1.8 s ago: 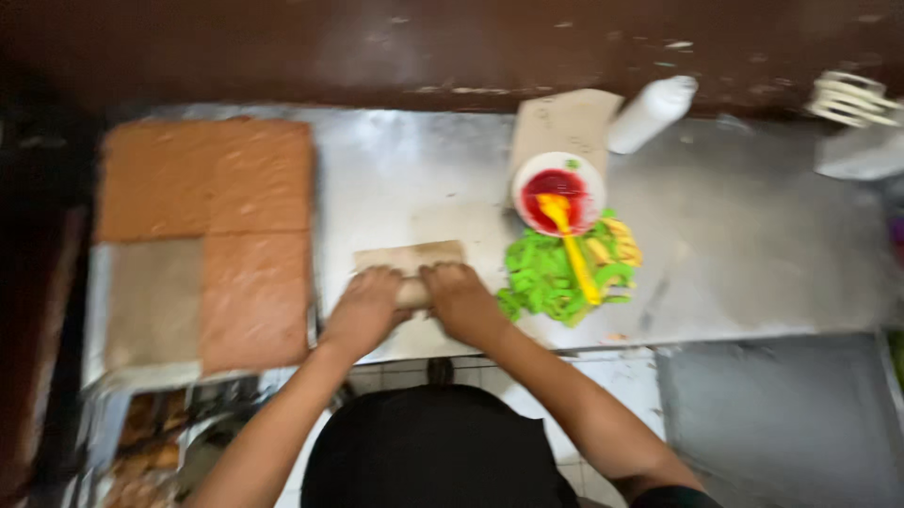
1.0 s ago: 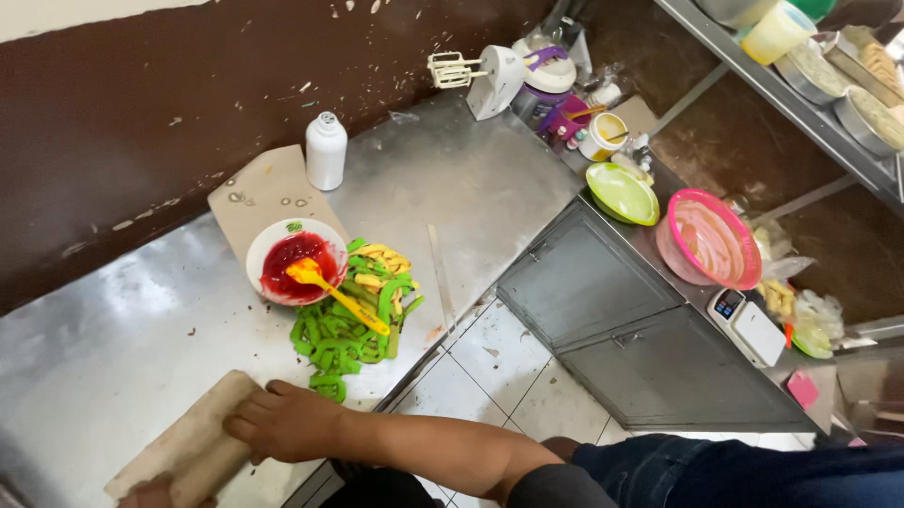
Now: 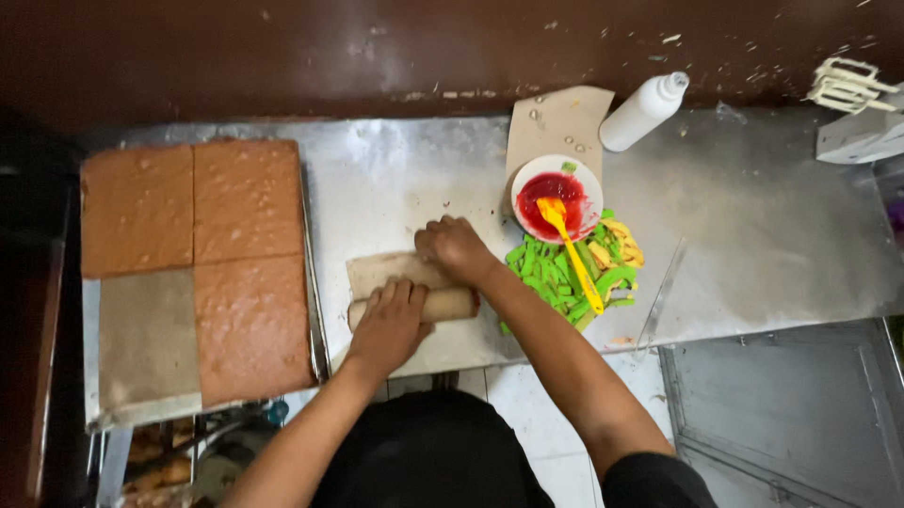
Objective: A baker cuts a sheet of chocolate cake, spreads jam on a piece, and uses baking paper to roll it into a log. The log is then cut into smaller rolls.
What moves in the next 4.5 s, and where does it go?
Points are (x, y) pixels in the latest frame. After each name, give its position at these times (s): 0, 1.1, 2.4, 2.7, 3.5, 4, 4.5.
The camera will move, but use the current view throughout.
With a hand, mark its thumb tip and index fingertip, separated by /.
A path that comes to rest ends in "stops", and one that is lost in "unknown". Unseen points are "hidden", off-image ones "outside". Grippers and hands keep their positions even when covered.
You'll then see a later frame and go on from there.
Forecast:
brown baking paper sheet: (407, 286) (417, 357) (432, 345) stops
long knife: (660, 296) (653, 309) (593, 355) (519, 356) (479, 328) stops
left hand: (429, 325)/(422, 291) (432, 403)/(427, 382) (455, 315)/(459, 281) (470, 308)/(462, 281) (468, 303)/(457, 289) stops
right hand: (416, 258)/(421, 242) (637, 339)/(647, 343) (562, 430)/(570, 406) (521, 406)/(522, 395) (486, 375)/(489, 361) (482, 375)/(484, 361) (478, 368)/(479, 355)

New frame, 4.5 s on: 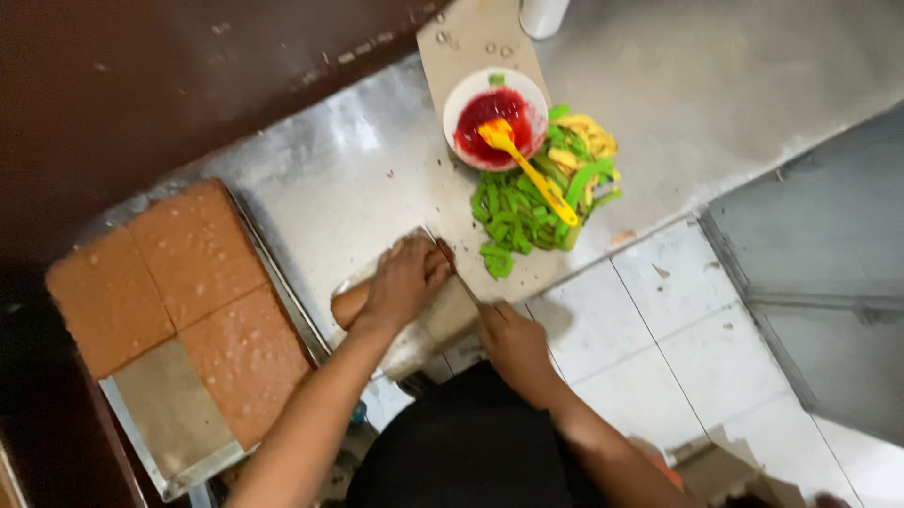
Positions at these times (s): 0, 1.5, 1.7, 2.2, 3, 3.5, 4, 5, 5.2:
brown baking paper sheet: (424, 313) (424, 341) (433, 312) (373, 270) (370, 260) stops
chocolate cake roll: (391, 286) (400, 285) (391, 291) (420, 303) (410, 304) (411, 304) (408, 303) (407, 304) (418, 300)
long knife: (465, 286) (525, 287) (489, 216) (229, 236) (502, 310) (486, 312) (476, 306) (504, 250) (510, 240)
left hand: (448, 268)/(434, 258) (391, 254)/(395, 251) (375, 263)/(375, 258) (421, 341)/(418, 340) (455, 285)/(443, 264) (456, 280)/(445, 265) (458, 284)/(445, 271) (457, 287)/(442, 258) (419, 266)/(410, 254)
right hand: (482, 322)/(478, 310) (506, 347)/(523, 338) (508, 278)/(523, 272) (293, 227)/(288, 225) (520, 349)/(520, 333) (506, 351)/(505, 336) (491, 330)/(485, 319) (526, 284)/(525, 277) (537, 287)/(534, 273)

